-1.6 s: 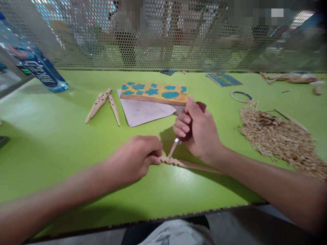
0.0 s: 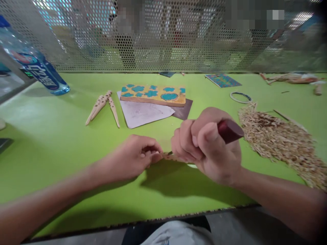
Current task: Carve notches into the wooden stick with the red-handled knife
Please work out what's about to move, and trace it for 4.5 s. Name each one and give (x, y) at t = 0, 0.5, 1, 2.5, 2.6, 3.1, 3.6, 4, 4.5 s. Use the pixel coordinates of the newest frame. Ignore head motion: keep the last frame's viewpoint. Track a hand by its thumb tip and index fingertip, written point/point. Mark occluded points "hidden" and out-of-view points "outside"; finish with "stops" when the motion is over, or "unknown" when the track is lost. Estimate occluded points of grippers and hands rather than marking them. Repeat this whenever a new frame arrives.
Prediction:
notched wooden stick: (178, 160) (183, 163) (183, 161) (186, 167) (187, 167) (185, 164) (172, 159) (183, 161) (168, 157)
red-handled carving knife: (221, 132) (189, 134) (218, 137) (190, 132) (188, 134) (193, 135) (228, 149) (192, 133) (226, 156)
right hand: (201, 124)/(200, 148) (203, 85)/(199, 117) unknown

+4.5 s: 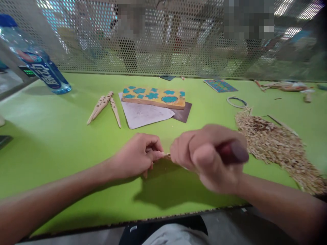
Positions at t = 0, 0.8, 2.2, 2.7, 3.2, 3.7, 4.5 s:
notched wooden stick: (168, 157) (181, 160) (184, 160) (174, 158) (185, 162) stops
red-handled carving knife: (225, 152) (220, 131) (189, 133) (222, 142) (185, 135) (206, 136) (190, 134)
right hand: (193, 152)/(203, 171) (201, 118)/(207, 151) (197, 89)/(201, 120) (193, 131)/(206, 163) (195, 88)/(197, 116) (210, 105)/(211, 138) (208, 83)/(202, 121)

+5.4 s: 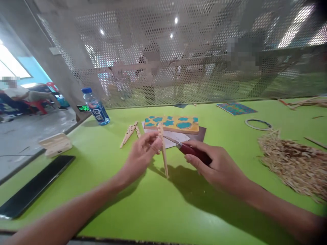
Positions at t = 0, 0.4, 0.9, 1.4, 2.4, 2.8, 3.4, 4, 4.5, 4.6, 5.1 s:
notched wooden stick: (163, 150) (165, 139) stops
red-handled carving knife: (187, 149) (186, 154) (189, 158) (186, 156) (184, 154) (184, 153) (186, 153) (190, 161) (185, 156) (188, 163) (182, 156)
left hand: (165, 140)/(163, 138) (164, 148)/(166, 153) (163, 148)/(163, 157) (164, 148)/(163, 158) (163, 148)/(161, 160) stops
right hand: (186, 155)/(180, 147) (181, 155)/(179, 159) (185, 152)/(179, 158) (182, 158)/(182, 164) (180, 156)/(179, 163) (181, 153)/(175, 155) (180, 156)/(179, 159) (184, 152)/(177, 158) (180, 157)/(183, 166) (181, 155)/(181, 162) (179, 159)/(183, 165)

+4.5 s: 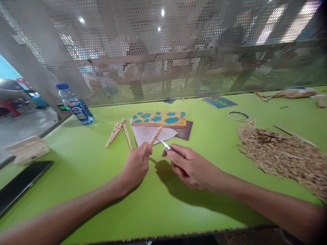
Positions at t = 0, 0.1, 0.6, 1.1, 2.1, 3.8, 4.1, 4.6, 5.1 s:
notched wooden stick: (154, 138) (153, 138) (153, 138) (152, 135) (164, 169) (164, 176) (169, 179) (149, 137) (147, 134)
red-handled carving knife: (171, 150) (174, 157) (169, 151) (172, 150) (196, 123) (187, 163) (182, 152) (175, 144) (171, 143)
left hand: (151, 146)/(148, 158) (151, 146)/(149, 159) (151, 145)/(148, 157) (151, 143)/(152, 152) (162, 167)/(160, 178) (154, 178)/(148, 185) (156, 179)/(152, 186) (143, 141)/(141, 146) (149, 141)/(146, 148)
right hand: (166, 152)/(169, 161) (167, 150)/(167, 157) (166, 154)/(169, 159) (167, 146)/(166, 154) (196, 126)/(193, 122) (154, 172)/(180, 174) (153, 163)/(174, 166) (163, 151)/(164, 141) (165, 153)/(164, 141)

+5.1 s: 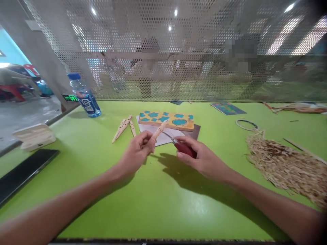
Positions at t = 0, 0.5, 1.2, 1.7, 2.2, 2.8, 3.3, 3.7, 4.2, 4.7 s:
notched wooden stick: (157, 133) (158, 138) (161, 141) (176, 181) (174, 174) (176, 180) (175, 169) (176, 171) (176, 173) (172, 168)
red-handled carving knife: (180, 145) (183, 149) (180, 153) (187, 172) (188, 166) (187, 170) (191, 163) (190, 162) (190, 166) (191, 164)
left hand: (159, 140)/(155, 147) (156, 139)/(149, 157) (157, 146)/(148, 162) (171, 177)/(158, 187) (169, 171)/(156, 180) (173, 178)/(158, 184) (171, 167)/(155, 178) (173, 168)/(157, 179) (170, 173)/(157, 180) (169, 168)/(154, 177)
right hand: (174, 154)/(172, 142) (175, 159)/(178, 156) (175, 159)/(177, 160) (179, 173)/(190, 177) (180, 154)/(185, 161) (181, 169)/(180, 169) (191, 155)/(188, 160) (187, 155)/(185, 158) (183, 169)/(181, 172) (189, 171)/(193, 174)

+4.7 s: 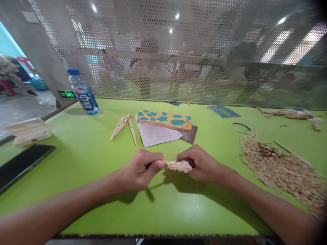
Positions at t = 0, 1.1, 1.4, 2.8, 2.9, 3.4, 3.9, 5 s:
notched wooden stick: (171, 165) (177, 195) (166, 146) (161, 140) (161, 140) (163, 145) (166, 164) (165, 156)
red-handled carving knife: (188, 163) (189, 182) (182, 154) (174, 157) (174, 156) (177, 159) (182, 171) (184, 159)
left hand: (167, 166)/(152, 174) (172, 193)/(152, 191) (165, 153)/(160, 162) (161, 146)/(157, 157) (161, 145)/(157, 157) (158, 152)/(156, 160) (157, 162)/(156, 168) (162, 161)/(156, 169)
right hand: (186, 170)/(190, 173) (189, 189)/(192, 194) (170, 160)/(181, 163) (170, 160)/(174, 169) (171, 160)/(174, 169) (170, 161)/(177, 169) (171, 179)/(187, 181) (174, 166)/(187, 170)

